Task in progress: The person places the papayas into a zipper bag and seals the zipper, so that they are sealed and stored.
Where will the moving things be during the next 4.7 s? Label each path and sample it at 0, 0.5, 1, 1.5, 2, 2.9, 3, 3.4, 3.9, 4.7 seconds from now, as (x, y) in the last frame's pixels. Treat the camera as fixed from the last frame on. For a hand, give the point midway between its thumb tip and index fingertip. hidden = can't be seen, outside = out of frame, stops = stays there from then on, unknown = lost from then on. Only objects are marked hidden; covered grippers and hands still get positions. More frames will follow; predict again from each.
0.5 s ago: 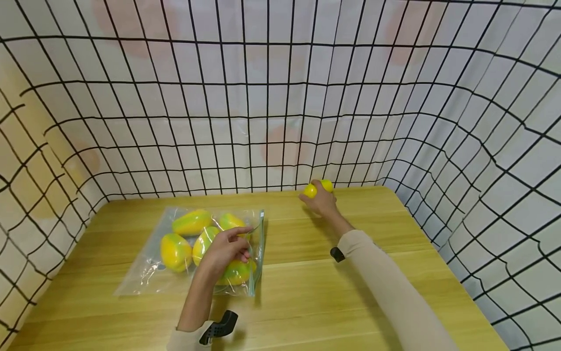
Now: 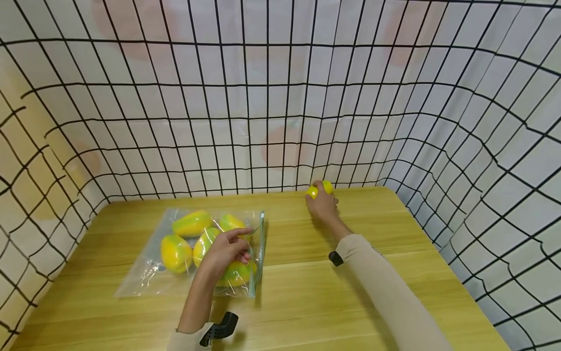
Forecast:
yellow-green papaya: (320, 189) (319, 190) (318, 190) (318, 190) (319, 190) (312, 194) (311, 195) (302, 200) (296, 207) (286, 212)
right hand: (313, 189) (314, 190) (314, 190) (314, 190) (314, 190) (311, 193) (310, 194) (302, 197) (298, 201) (290, 207)

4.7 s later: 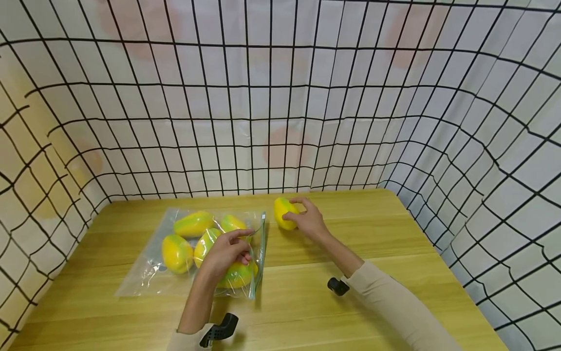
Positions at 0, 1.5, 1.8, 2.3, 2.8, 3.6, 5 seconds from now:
yellow-green papaya: (287, 214) (275, 241) (272, 243) (270, 244) (266, 245) (263, 246) (255, 244)
right hand: (290, 208) (280, 233) (277, 235) (277, 238) (276, 239) (275, 242) (270, 244)

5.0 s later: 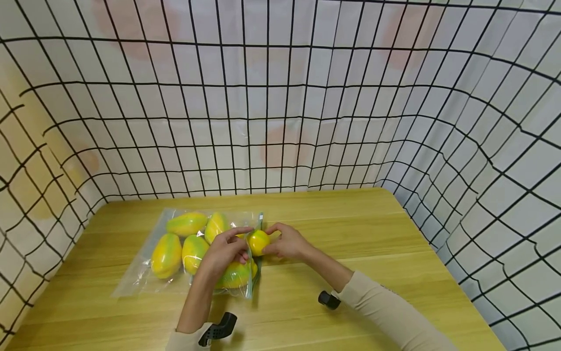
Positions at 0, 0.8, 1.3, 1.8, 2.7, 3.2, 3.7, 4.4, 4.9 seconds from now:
yellow-green papaya: (252, 243) (244, 242) (234, 242) stops
left hand: (255, 237) (256, 237) (255, 236) (255, 236) (255, 237) (255, 235) (255, 237) (258, 205) (263, 202)
right hand: (268, 243) (261, 240) (257, 243) (260, 241) (262, 266) (257, 269) (267, 250) (275, 224) (271, 217)

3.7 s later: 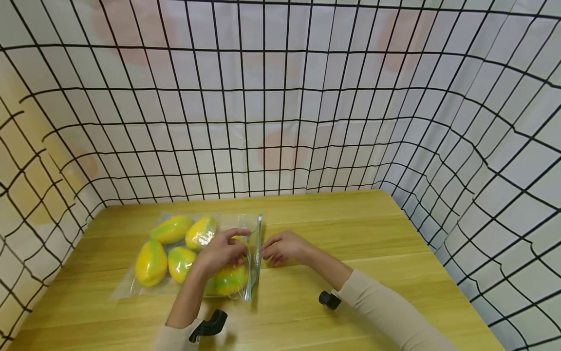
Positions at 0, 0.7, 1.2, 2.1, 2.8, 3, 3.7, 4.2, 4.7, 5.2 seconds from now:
left hand: (253, 239) (256, 208) (261, 205) (263, 214) (260, 213) (260, 213) (258, 209) (254, 204) (251, 199) (249, 198)
right hand: (265, 253) (273, 226) (269, 220) (264, 219) (262, 216) (263, 216) (262, 227) (262, 237) (263, 249) (268, 267)

